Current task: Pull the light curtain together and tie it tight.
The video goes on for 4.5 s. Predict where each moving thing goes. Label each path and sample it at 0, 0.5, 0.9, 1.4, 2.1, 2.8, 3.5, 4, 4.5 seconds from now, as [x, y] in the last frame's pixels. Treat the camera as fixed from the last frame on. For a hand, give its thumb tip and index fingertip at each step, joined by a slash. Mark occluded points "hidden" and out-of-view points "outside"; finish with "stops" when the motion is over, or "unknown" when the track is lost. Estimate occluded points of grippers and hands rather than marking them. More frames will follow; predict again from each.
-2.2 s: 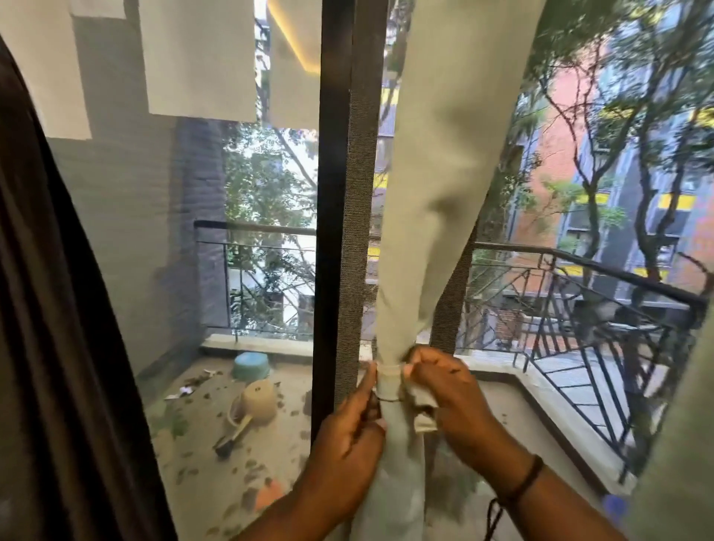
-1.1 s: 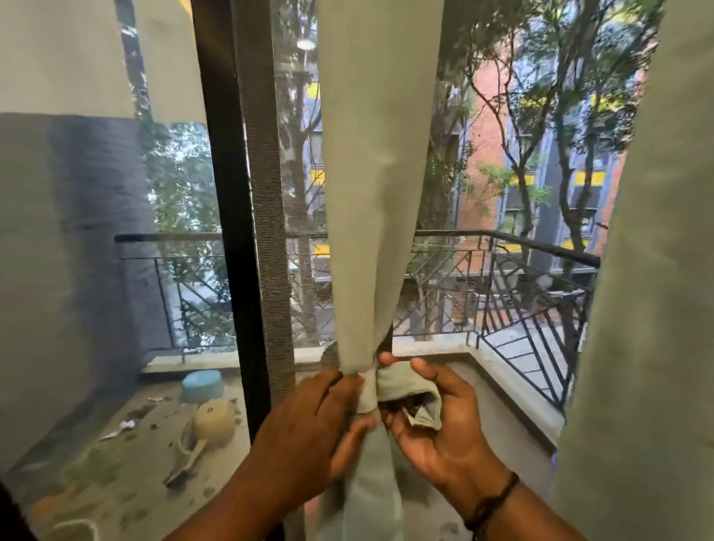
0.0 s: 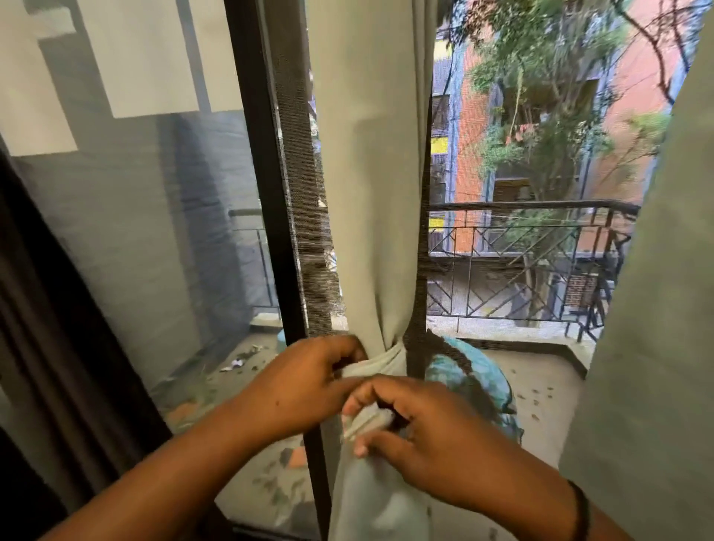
light green curtain: [377, 251] [357, 250] [350, 251] [340, 237] [320, 261] [316, 262] [342, 257] [314, 275] [371, 289]
light fabric curtain tieback: [374, 374] [359, 378] [364, 378] [359, 364] [333, 370] [342, 364] [338, 346] stops
left hand: [377, 373]/[365, 380] [361, 360]/[351, 390] [365, 418]/[370, 393] [343, 364]/[356, 384] [281, 288]/[287, 297] [294, 293]/[277, 305] [317, 369]/[315, 366] [278, 376]/[294, 379] [370, 451]/[357, 444]
right hand: [354, 435]/[341, 414] [332, 430]/[318, 411] [358, 385]/[400, 352] [364, 372]/[393, 339] [320, 398]/[338, 385] [348, 370]/[358, 362] [352, 387]/[356, 366] [368, 401]/[358, 385] [377, 416]/[396, 401]

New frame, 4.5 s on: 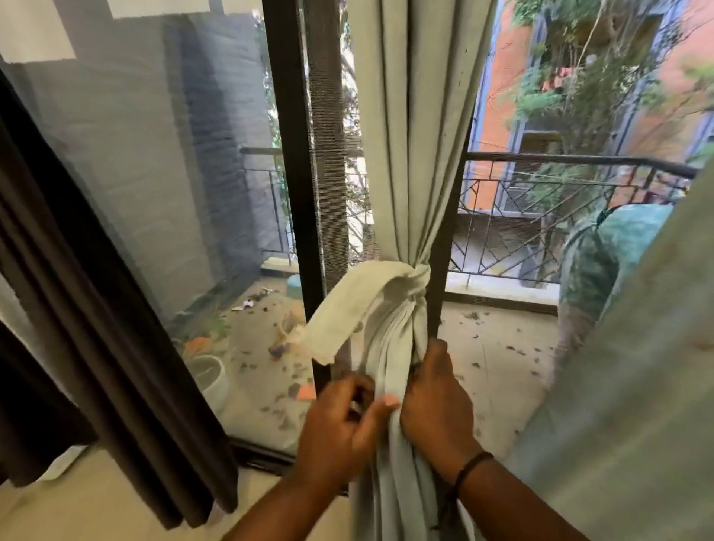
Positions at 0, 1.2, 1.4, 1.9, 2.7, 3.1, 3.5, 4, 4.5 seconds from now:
light green curtain: [409, 223] [360, 237] [352, 239] [408, 206] [344, 90] [501, 122] hidden hidden hidden
left hand: [391, 390]/[376, 383] [373, 401]/[379, 368] [316, 373]/[307, 350] [295, 256]/[276, 232] [312, 174]/[344, 184] [598, 247]/[499, 194] outside unknown
right hand: [397, 359]/[416, 345] [355, 379]/[362, 330] [432, 344]/[420, 331] [403, 302]/[405, 239] [343, 228]/[394, 288] [677, 368]/[691, 364] outside unknown

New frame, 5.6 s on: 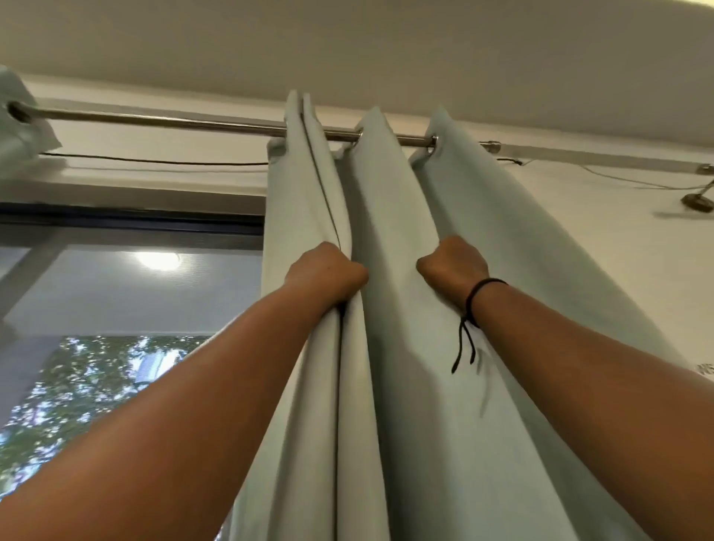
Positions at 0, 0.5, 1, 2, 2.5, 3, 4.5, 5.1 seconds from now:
light green curtain: [407, 335] [305, 334] [353, 330] [292, 335] [371, 330] [452, 326] outside outside
left hand: [350, 272]/[338, 270] [163, 251]/[168, 251] [306, 263]/[280, 249] [287, 259]/[281, 255] [421, 252]/[408, 253] [518, 260]/[488, 255] unknown
right hand: [423, 264]/[431, 264] [171, 218]/[180, 222] [346, 241]/[389, 222] [282, 215]/[285, 215] [432, 229]/[413, 248] [511, 241]/[514, 246] outside unknown

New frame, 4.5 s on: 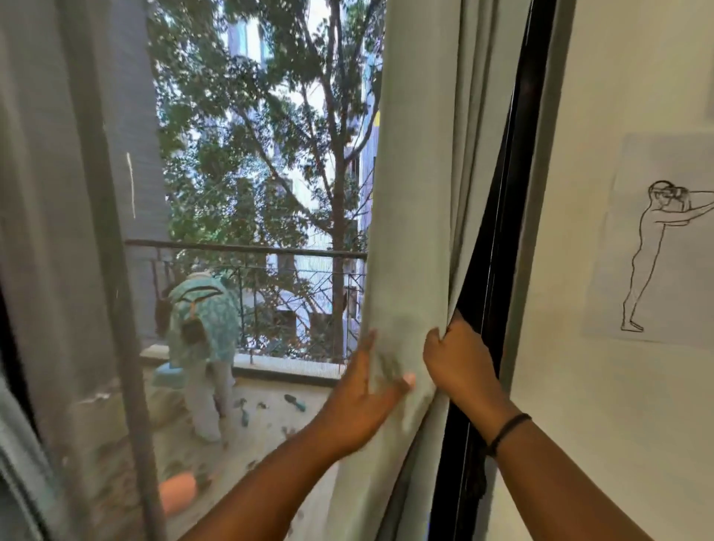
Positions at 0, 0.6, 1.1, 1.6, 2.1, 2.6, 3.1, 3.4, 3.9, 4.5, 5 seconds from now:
light green curtain: [422, 268] [392, 277] [406, 289] [428, 281] [427, 265] [413, 274] [403, 288] [408, 290] [369, 291] [381, 292] [386, 291]
left hand: [424, 381]/[392, 322] [376, 295]/[376, 294] [439, 346]/[425, 323] [446, 349]/[431, 324] [463, 336]/[448, 331] [459, 330]/[451, 328] [439, 327]/[430, 315] [414, 339]/[392, 311] [372, 386]/[327, 305] [361, 371]/[346, 353] [367, 402]/[373, 355]
right hand: [430, 329]/[432, 307] [413, 394]/[398, 356] [414, 403]/[409, 365] [461, 372]/[441, 352] [435, 363]/[419, 360] [416, 356]/[417, 357] [420, 330]/[427, 318] [398, 349]/[410, 308] [375, 355]/[367, 319] [362, 338]/[385, 321] [341, 334]/[367, 329]

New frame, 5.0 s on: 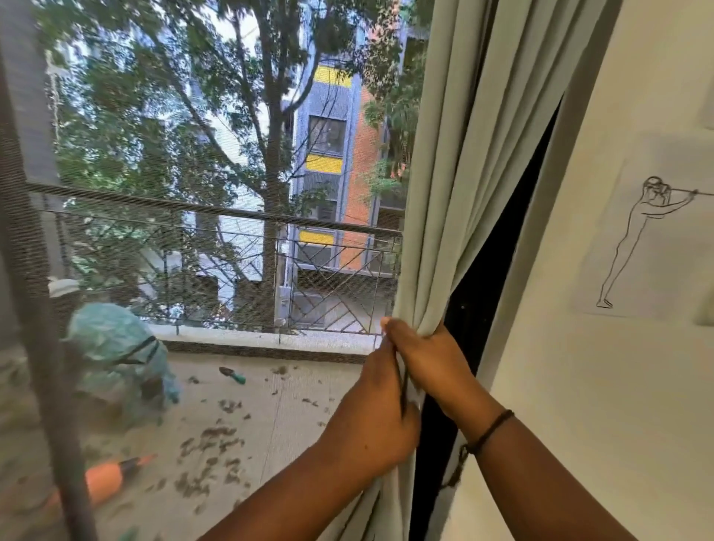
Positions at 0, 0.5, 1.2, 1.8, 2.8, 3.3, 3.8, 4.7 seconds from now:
light green curtain: [430, 268] [430, 271] [434, 260] [430, 261] hidden hidden hidden [490, 278]
light fabric curtain tieback: hidden [451, 415] [480, 368] [459, 349] hidden hidden hidden [533, 388]
left hand: [414, 385]/[414, 336] [431, 388]/[431, 391] [424, 360]/[389, 313] [447, 401]/[447, 375] unknown
right hand: [380, 313]/[396, 306] [386, 307]/[380, 317] [450, 360]/[460, 366] [452, 338]/[452, 342] unknown

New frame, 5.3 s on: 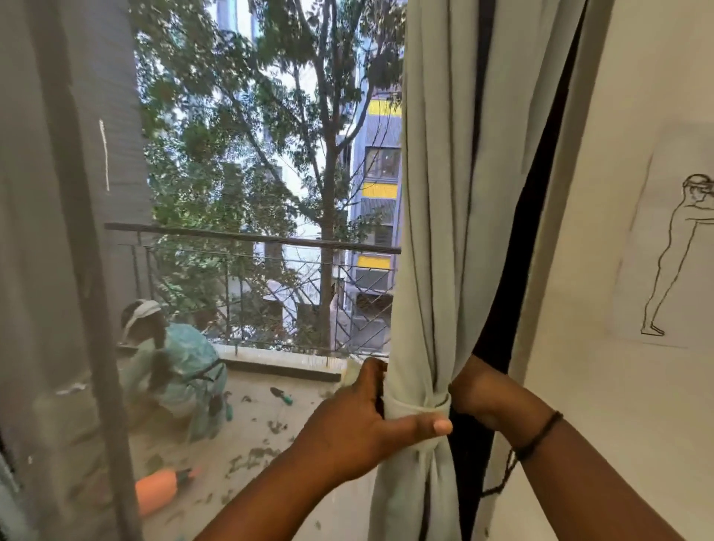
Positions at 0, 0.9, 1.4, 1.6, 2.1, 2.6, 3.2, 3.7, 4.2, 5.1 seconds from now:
light green curtain: [441, 279] [452, 246] [449, 276] [452, 293] [470, 308] [465, 310] [443, 309] [430, 304] [437, 288] [411, 279]
light fabric curtain tieback: [415, 406] [423, 406] [454, 397] [468, 396] [469, 405] [447, 395] [444, 409] [435, 399] [435, 381] [375, 376]
right hand: [414, 379]/[394, 357] [411, 392]/[389, 365] [486, 394]/[475, 360] [460, 419]/[475, 389] [442, 448]/[454, 427] [413, 421]/[403, 417] [427, 402]/[426, 382] [414, 407]/[406, 391] [414, 418]/[437, 385] [363, 363]/[388, 389]

